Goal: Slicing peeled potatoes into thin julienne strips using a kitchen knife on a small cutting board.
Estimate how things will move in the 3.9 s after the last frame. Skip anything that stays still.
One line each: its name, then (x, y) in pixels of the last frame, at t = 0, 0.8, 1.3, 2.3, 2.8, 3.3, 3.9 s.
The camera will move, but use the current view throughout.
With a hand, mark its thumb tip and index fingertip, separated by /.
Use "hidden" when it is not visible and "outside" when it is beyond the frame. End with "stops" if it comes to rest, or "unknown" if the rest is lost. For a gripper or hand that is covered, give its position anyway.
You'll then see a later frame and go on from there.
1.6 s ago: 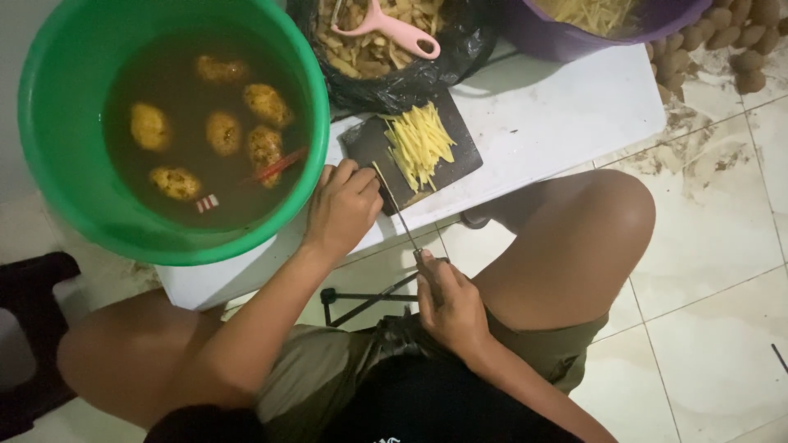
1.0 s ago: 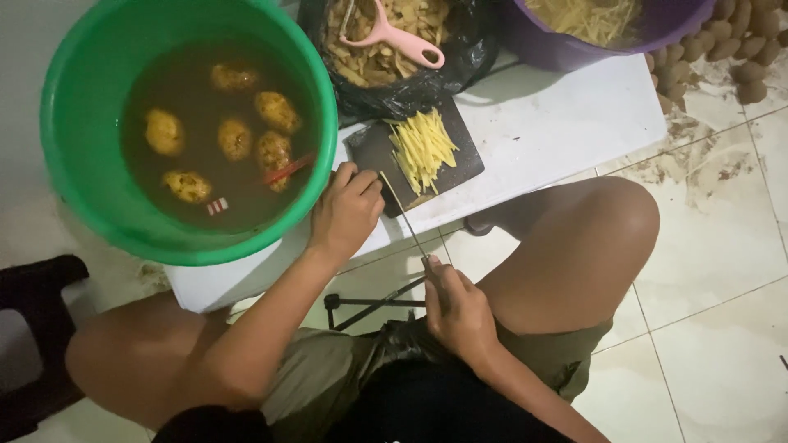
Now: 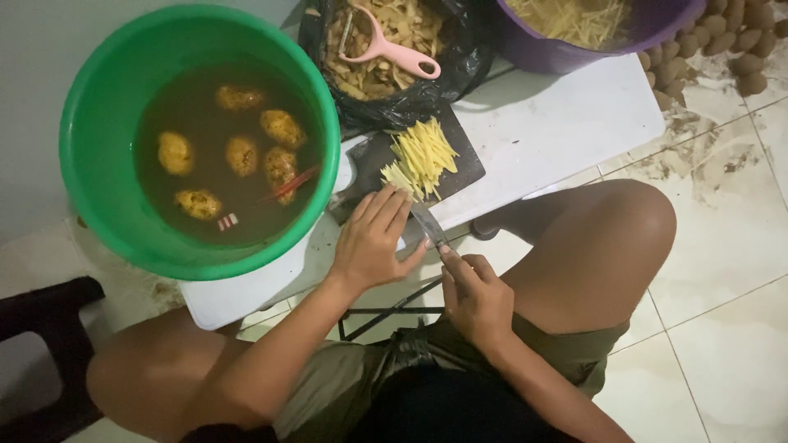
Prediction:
kitchen knife: (432, 229) (436, 215) (420, 232) (541, 177) (540, 179) (534, 179) (457, 207)
pile of julienned potato strips: (422, 155) (422, 155) (422, 155) (438, 138) (432, 144) (449, 139) (435, 151)
left hand: (428, 237)/(412, 199) (390, 183)/(405, 150) (380, 174)/(392, 133) (459, 165)/(472, 158) (464, 161)/(469, 163) (483, 174)/(493, 171) (367, 192)/(363, 169)
right hand: (447, 269)/(444, 255) (453, 266)/(457, 240) (444, 272)/(442, 250) (558, 238)/(559, 210) (556, 238)/(557, 211) (551, 242)/(553, 216) (482, 259)/(479, 232)

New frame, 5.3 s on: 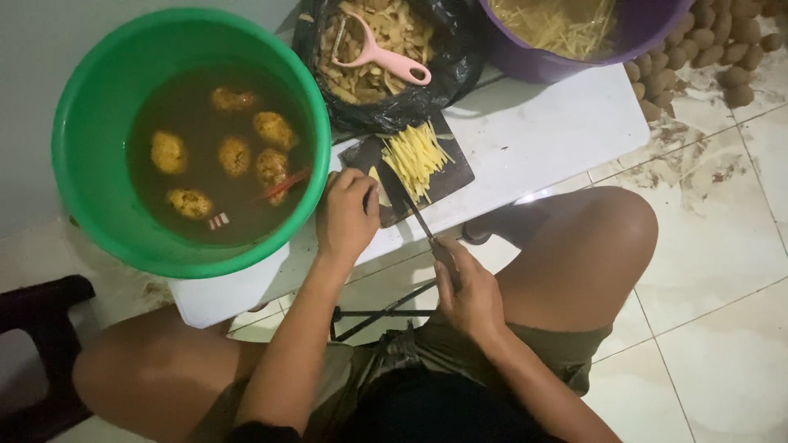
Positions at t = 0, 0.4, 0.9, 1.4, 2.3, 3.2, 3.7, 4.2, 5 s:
kitchen knife: (420, 220) (436, 207) (409, 227) (402, 227) (399, 224) (405, 225) (410, 215) (403, 222) (414, 222)
right hand: (439, 266)/(441, 238) (454, 258)/(456, 231) (427, 275)/(423, 249) (416, 279)/(413, 252) (415, 276)/(411, 248) (420, 280)/(415, 258) (425, 270)/(422, 255) (417, 276)/(413, 253) (430, 282)/(427, 258)

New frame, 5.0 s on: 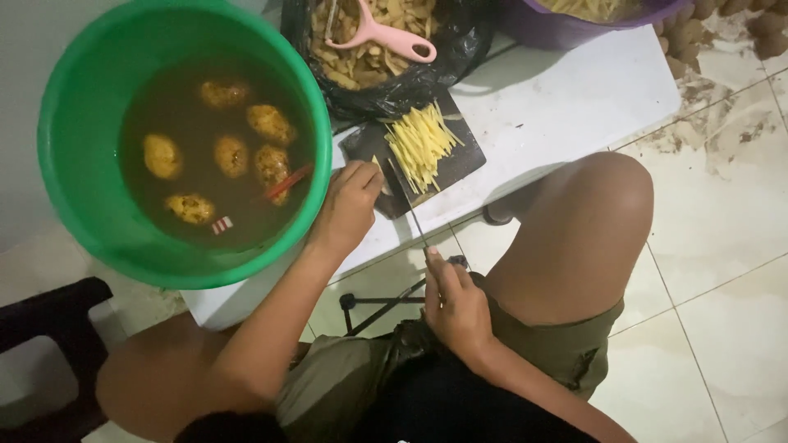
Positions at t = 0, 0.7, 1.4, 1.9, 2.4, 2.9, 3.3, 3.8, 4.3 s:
kitchen knife: (414, 215) (401, 214) (412, 215) (403, 215) (399, 211) (409, 210) (400, 214) stops
right hand: (432, 276)/(428, 252) (420, 270)/(414, 247) (433, 282)/(428, 256) (423, 275)/(419, 250) (420, 271)/(414, 248) (428, 273)/(424, 249) (420, 274)/(415, 253) stops

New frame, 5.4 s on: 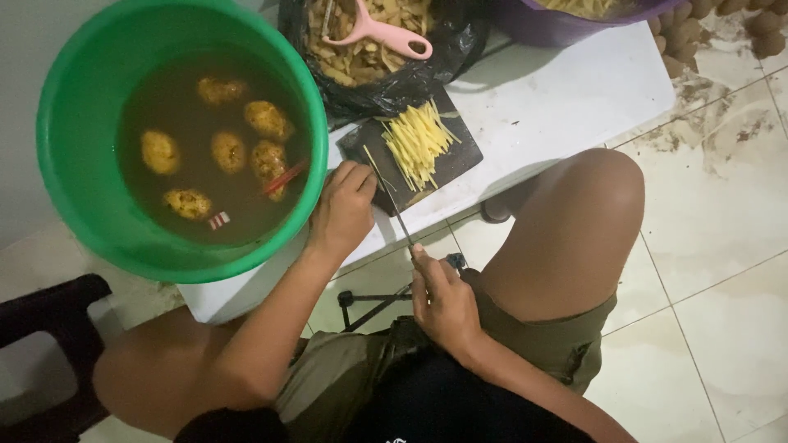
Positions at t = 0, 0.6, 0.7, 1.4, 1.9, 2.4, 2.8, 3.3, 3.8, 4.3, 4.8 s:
kitchen knife: (398, 214) (402, 212) (407, 212) (397, 213) (408, 210) (398, 214) (396, 211) (416, 212) (415, 218) (420, 222) (500, 151)
left hand: (367, 187)/(377, 178) (365, 188)/(375, 179) (364, 185)/(375, 177) (364, 191)/(374, 176) (365, 185)/(375, 177) (365, 188)/(373, 178) (366, 187)/(371, 180) (379, 194)/(377, 186) (422, 229)/(400, 188) (404, 191)/(396, 180) (400, 177)/(403, 161)
right hand: (420, 275)/(414, 248) (422, 276)/(417, 250) (425, 273)/(421, 250) (419, 275)/(413, 253) (426, 270)/(422, 248) (421, 271)/(415, 252) (418, 269)/(412, 248) (439, 259)/(430, 244) (439, 258)/(426, 242) (444, 273)/(436, 249) (537, 207)/(528, 183)

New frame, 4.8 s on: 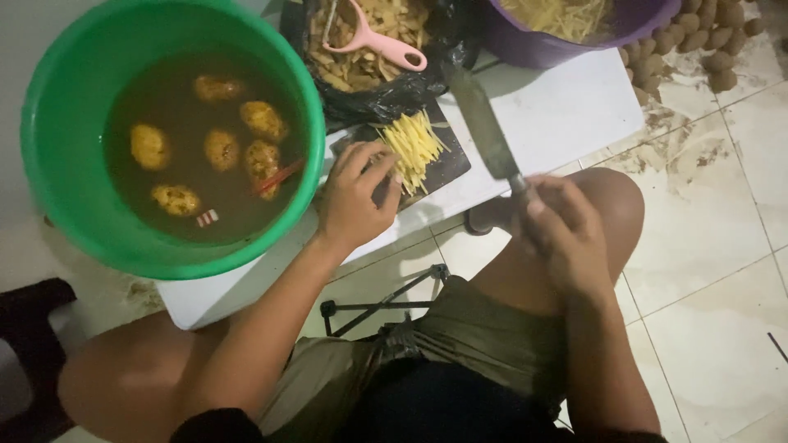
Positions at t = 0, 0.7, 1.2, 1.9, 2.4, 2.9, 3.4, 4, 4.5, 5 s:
kitchen knife: (496, 150) (512, 136) (508, 135) (511, 132) (513, 134) (512, 134) (502, 134) (486, 138) (478, 151) (479, 162)
left hand: (399, 174)/(402, 157) (410, 181)/(415, 159) (399, 178)/(404, 160) (424, 170)/(430, 159) (418, 165)/(413, 153) (407, 143)/(406, 138) (369, 179)/(369, 170) (362, 183)/(361, 173) (364, 176)/(357, 169) (422, 158)/(425, 137)
right hand: (532, 204)/(522, 182) (549, 198)/(537, 169) (544, 198)/(534, 168) (548, 197)/(535, 167) (552, 198)/(541, 168) (552, 198)/(539, 167) (541, 200)/(530, 169) (524, 201)/(515, 172) (510, 210)/(509, 180) (505, 213)/(507, 186)

